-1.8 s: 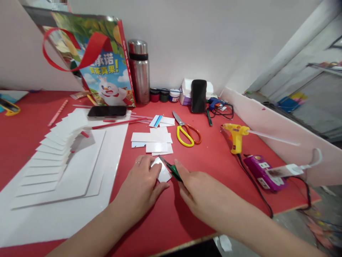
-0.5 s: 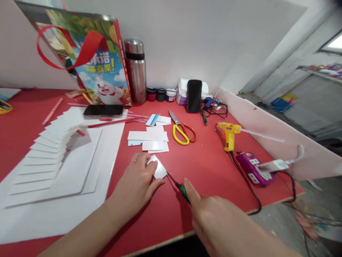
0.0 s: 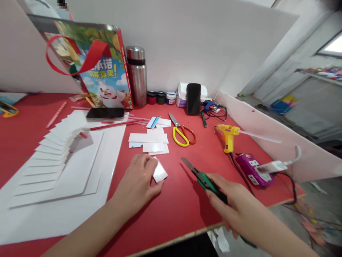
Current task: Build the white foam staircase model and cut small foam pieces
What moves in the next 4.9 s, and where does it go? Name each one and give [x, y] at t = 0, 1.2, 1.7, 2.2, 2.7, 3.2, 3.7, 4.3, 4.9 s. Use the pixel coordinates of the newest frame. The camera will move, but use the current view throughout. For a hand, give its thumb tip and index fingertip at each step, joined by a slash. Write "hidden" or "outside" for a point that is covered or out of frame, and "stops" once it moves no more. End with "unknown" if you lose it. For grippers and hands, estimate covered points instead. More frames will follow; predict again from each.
green utility knife: [211, 187] [198, 160] [198, 160] [198, 160] [198, 160] [198, 160] [198, 160] [205, 172] [192, 176]
small white foam rectangle: [159, 171] [169, 174] [168, 171] [167, 170] [165, 167] [166, 169] [158, 168] [159, 170] [163, 171]
thin white foam sliver: hidden hidden hidden [174, 163] [171, 164] [174, 164] [186, 176] hidden hidden
left hand: [161, 177]/[158, 168] [162, 181]/[169, 159] [162, 179]/[169, 156] [160, 176]/[167, 155] [160, 174]/[165, 151] [161, 177]/[167, 154] [159, 176]/[160, 153] [158, 177]/[161, 160] [163, 178]/[163, 165]
right hand: [207, 189]/[199, 188] [177, 186]/[177, 180] [177, 177]/[178, 176] [176, 169]/[180, 176] [176, 173]/[175, 177] [178, 178]/[180, 182] [195, 186]/[196, 194] [208, 178]/[208, 173] [195, 187]/[186, 177]

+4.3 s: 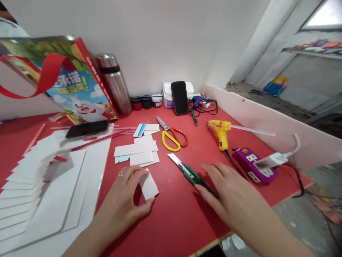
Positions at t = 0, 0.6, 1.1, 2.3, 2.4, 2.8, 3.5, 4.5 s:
green utility knife: [197, 180] [183, 187] [165, 187] [175, 204] [178, 208] [185, 218] [193, 181] [204, 182]
small white foam rectangle: [149, 185] [152, 186] [152, 185] [152, 186] [151, 186] [151, 186] [140, 174] [144, 181]
left hand: [148, 192]/[149, 173] [153, 193]/[152, 178] [153, 193]/[152, 177] [155, 194]/[152, 180] [155, 194]/[152, 180] [155, 194]/[152, 181] [143, 184]/[132, 159] [146, 192]/[135, 166]
right hand: [203, 185]/[203, 178] [189, 199]/[179, 187] [177, 204]/[166, 186] [192, 227]/[178, 211] [197, 232]/[181, 217] [213, 241]/[184, 209] [199, 180]/[200, 185] [180, 191]/[164, 178]

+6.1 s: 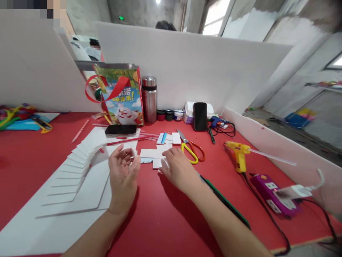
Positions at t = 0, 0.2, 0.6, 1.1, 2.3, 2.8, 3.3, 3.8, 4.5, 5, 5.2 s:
small white foam rectangle: [134, 156] [143, 154] [146, 156] [152, 158] [157, 163] [160, 165] [160, 165] [161, 167] [161, 163] [164, 160] [161, 163]
white foam strip piece: [158, 163] [160, 163] [164, 161] [161, 159] [169, 163] [170, 163] [170, 164] hidden hidden hidden hidden
left hand: [139, 156]/[125, 145] [147, 158]/[132, 146] [152, 161]/[139, 148] [157, 166]/[147, 147] [158, 167]/[154, 153] [160, 171]/[156, 152] [161, 172]/[157, 153] [161, 172]/[162, 159] [159, 173]/[157, 155] [155, 166]/[154, 153] [153, 166]/[153, 157]
right hand: [162, 166]/[164, 159] [165, 169]/[166, 162] [167, 168]/[171, 160] [161, 161]/[158, 160] [164, 168]/[161, 156] [166, 170]/[158, 159] [166, 170]/[159, 160] [166, 171]/[160, 162] [169, 160]/[169, 162] [170, 160]/[170, 157] [167, 163]/[167, 162]

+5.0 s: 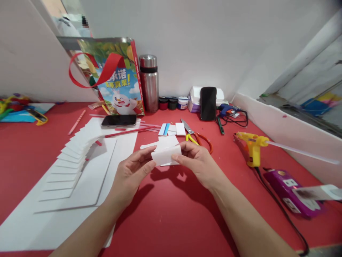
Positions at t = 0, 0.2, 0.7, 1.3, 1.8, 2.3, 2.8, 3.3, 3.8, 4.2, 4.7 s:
small white foam rectangle: [166, 155] [163, 159] [160, 164] [166, 181] [175, 192] [172, 186] [170, 174] [171, 175] [171, 175] [172, 177] [173, 184]
left hand: [155, 163]/[154, 147] [154, 162]/[154, 151] [153, 160]/[150, 149] [164, 175]/[160, 161] [165, 179]/[169, 177] [169, 192]/[170, 189] [161, 164]/[168, 162] [162, 169]/[169, 164] [162, 169]/[168, 165] [157, 163]/[160, 160] [169, 193]/[174, 190]
right hand: [172, 156]/[173, 152] [169, 159]/[170, 157] [173, 169]/[170, 147] [176, 187]/[173, 179] [186, 196]/[181, 188] [180, 191]/[176, 182] [180, 180]/[175, 169] [179, 180]/[175, 169] [179, 181]/[174, 170] [179, 183]/[176, 175] [179, 187]/[177, 179]

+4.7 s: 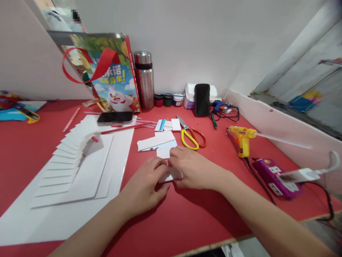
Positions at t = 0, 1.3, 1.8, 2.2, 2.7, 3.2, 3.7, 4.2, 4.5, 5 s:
green utility knife: hidden [213, 173] [215, 174] [203, 177] [197, 176] [191, 175] [191, 177] [199, 190] [202, 198] [230, 189]
small white foam rectangle: [170, 175] [175, 171] [173, 171] [173, 171] [174, 171] [174, 170] [173, 170] [173, 171] [174, 171] [178, 170]
left hand: [166, 183]/[170, 179] [167, 179]/[174, 179] [170, 180]/[179, 174] [169, 179]/[179, 174] [169, 180]/[179, 174] [169, 179]/[179, 175] [169, 180]/[179, 174] [170, 179]/[179, 177] [170, 179]/[178, 177] [169, 179]/[180, 162]
right hand: [175, 177]/[174, 170] [213, 174]/[208, 165] [217, 179]/[217, 180] [207, 183]/[195, 170] [204, 186]/[192, 177] [202, 190]/[186, 169] [209, 196]/[191, 170] [218, 219]/[192, 180] [226, 228]/[198, 186] [229, 193]/[221, 196]

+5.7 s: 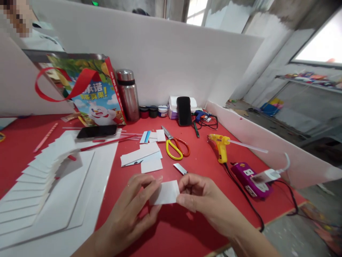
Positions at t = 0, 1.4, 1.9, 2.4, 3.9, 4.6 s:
small white foam rectangle: [165, 193] [162, 189] [166, 192] [160, 189] [161, 191] [137, 169]
left hand: [152, 202]/[161, 181] [152, 197]/[165, 182] [155, 200]/[167, 180] [153, 196]/[160, 194] [154, 192]/[158, 199] [134, 165]/[140, 167]
right hand: [176, 199]/[179, 193] [202, 216]/[205, 219] [171, 189]/[172, 186] [168, 188]/[168, 190] [167, 191]/[165, 193] [142, 172]/[142, 173]

